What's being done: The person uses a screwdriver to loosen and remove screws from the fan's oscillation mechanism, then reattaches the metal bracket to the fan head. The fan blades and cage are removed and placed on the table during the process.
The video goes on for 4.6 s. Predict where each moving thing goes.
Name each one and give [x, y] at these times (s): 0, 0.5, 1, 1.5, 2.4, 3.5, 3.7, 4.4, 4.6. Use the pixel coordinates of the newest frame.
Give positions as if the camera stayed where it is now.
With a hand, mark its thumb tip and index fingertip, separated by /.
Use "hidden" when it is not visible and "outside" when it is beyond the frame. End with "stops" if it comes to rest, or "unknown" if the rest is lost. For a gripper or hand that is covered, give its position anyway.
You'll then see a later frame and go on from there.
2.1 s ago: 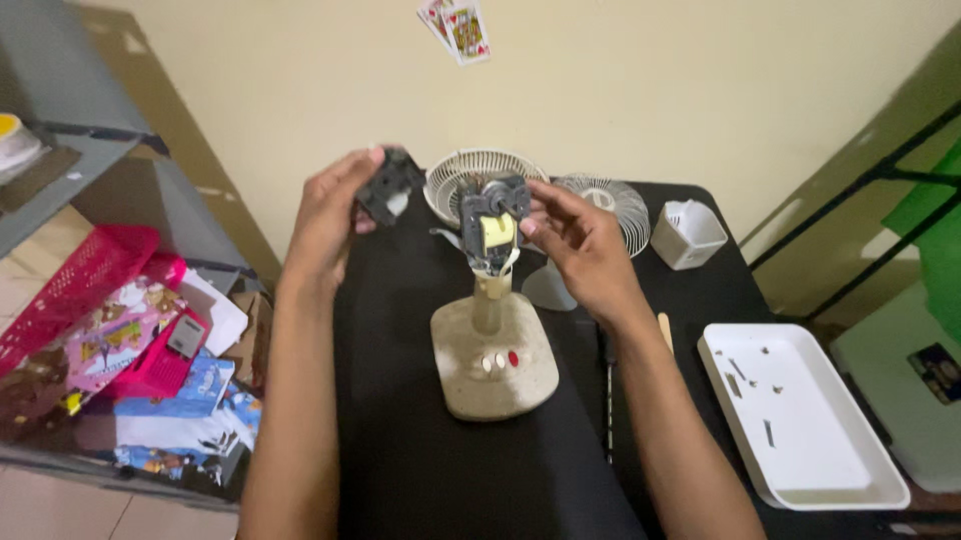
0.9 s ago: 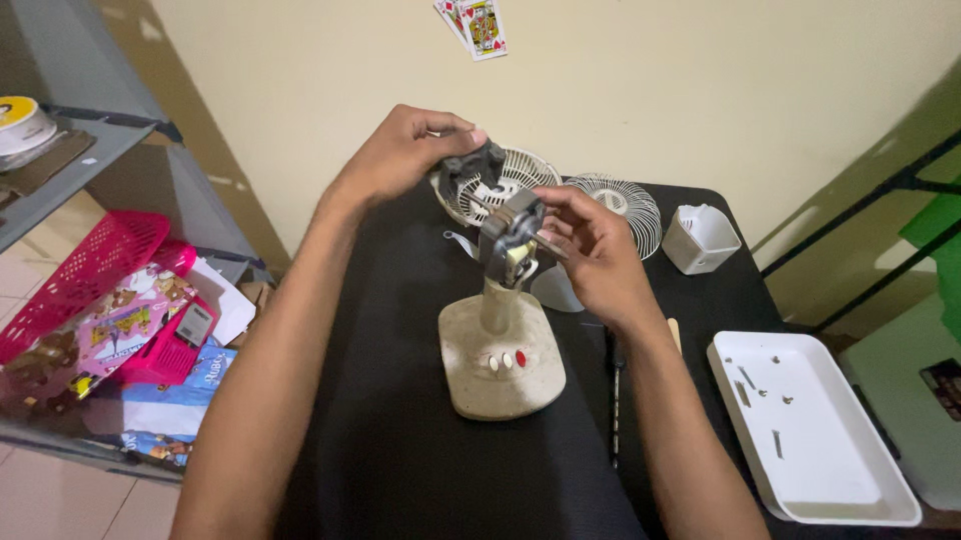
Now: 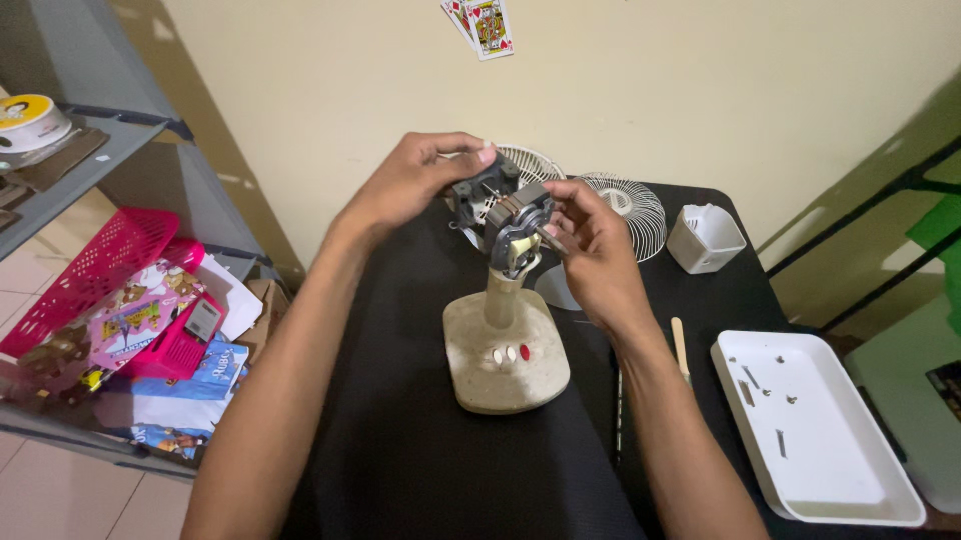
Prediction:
dark grey oscillation gearbox: [482, 187] [480, 184] [486, 175] [504, 168] [513, 162] [532, 179] [535, 181] [548, 180] [555, 191]
left hand: [491, 155]/[501, 168] [484, 239]/[494, 163] [486, 215]/[485, 157] [483, 214]/[495, 163] [484, 218]/[487, 150] [478, 203]/[486, 165] [477, 202]/[487, 167] [483, 201]/[491, 165] [487, 207]/[500, 169]
right hand: [540, 232]/[534, 194] [553, 256]/[536, 193] [542, 236]/[531, 182] [542, 224]/[529, 194] [539, 222]/[539, 181] [542, 233]/[554, 203] [557, 219]/[555, 203] [549, 227]/[571, 165] [533, 255]/[551, 150]

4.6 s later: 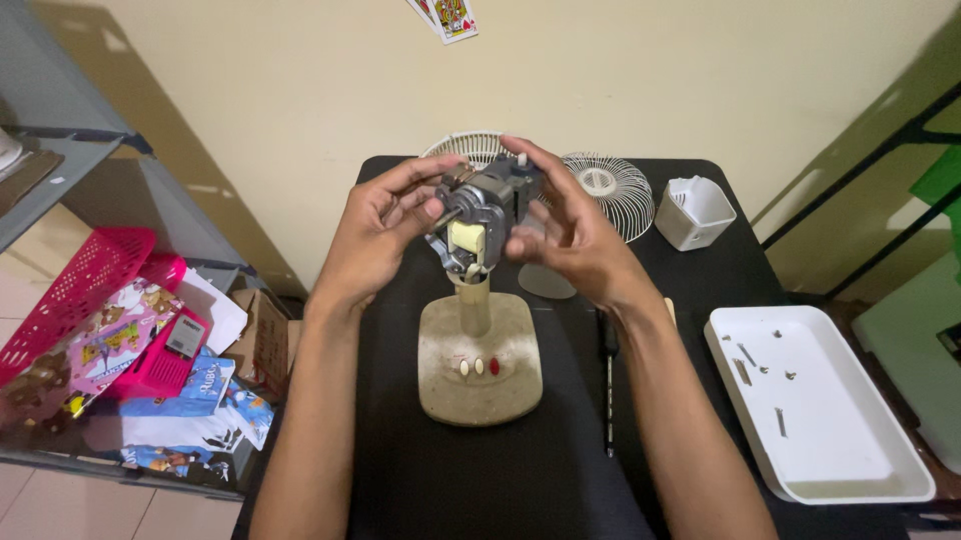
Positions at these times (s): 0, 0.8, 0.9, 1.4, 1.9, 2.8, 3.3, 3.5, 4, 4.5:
dark grey oscillation gearbox: [515, 183] [530, 204] [531, 207] [519, 224] [509, 229] [507, 223] [505, 208] [502, 209] [500, 204] [478, 193]
beige desk fan body with exposed motor: [475, 305] [477, 304] [478, 305] [481, 302] [477, 303] [456, 312] [447, 318] stops
left hand: [447, 205]/[458, 163] [437, 222]/[459, 167] [434, 252]/[466, 168] [470, 290]/[471, 176] [448, 282]/[461, 174] [451, 290]/[456, 175] [477, 287]/[452, 175] [478, 286]/[454, 173] [477, 278]/[457, 169] [446, 279]/[433, 170]
right hand: [496, 254]/[508, 139] [537, 239]/[519, 167] [538, 241]/[518, 168] [525, 256]/[502, 199] [509, 273]/[495, 207] [504, 262]/[485, 202] [499, 236]/[505, 174] [503, 234]/[505, 178] [501, 244]/[502, 180] [461, 262]/[479, 174]

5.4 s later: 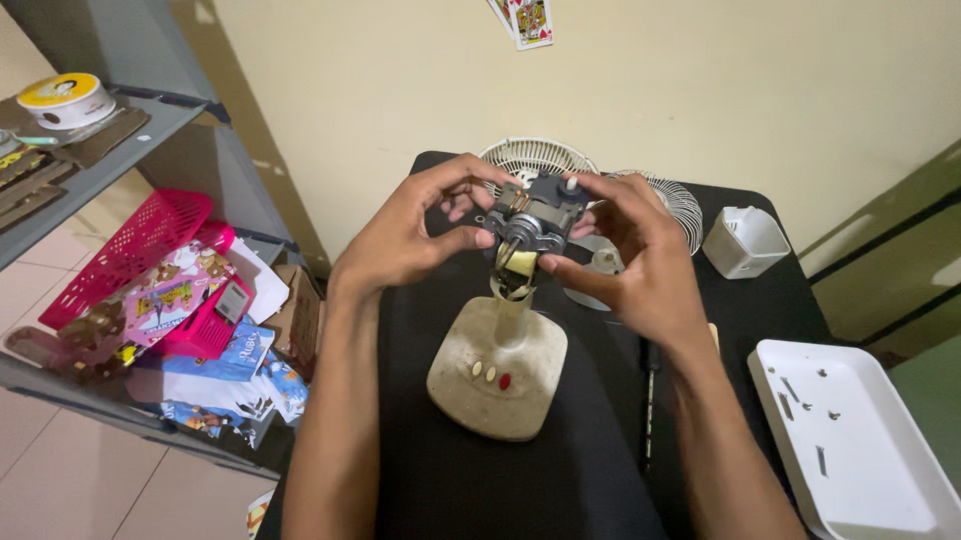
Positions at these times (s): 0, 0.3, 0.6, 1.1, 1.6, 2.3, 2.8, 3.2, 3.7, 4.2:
left hand: [494, 254]/[511, 189] [499, 255]/[513, 190] [496, 249]/[518, 191] [496, 257]/[512, 197] [490, 266]/[506, 199] [491, 268]/[510, 204] [492, 265]/[508, 202] [493, 260]/[512, 194] [490, 275]/[513, 201] [505, 272]/[506, 198]
right hand: [544, 268]/[565, 177] [546, 269]/[566, 181] [543, 271]/[565, 181] [540, 286]/[560, 186] [540, 289]/[560, 188] [541, 294]/[561, 190] [538, 293]/[562, 189] [539, 283]/[566, 183] [535, 286]/[563, 185] [539, 300]/[579, 183]

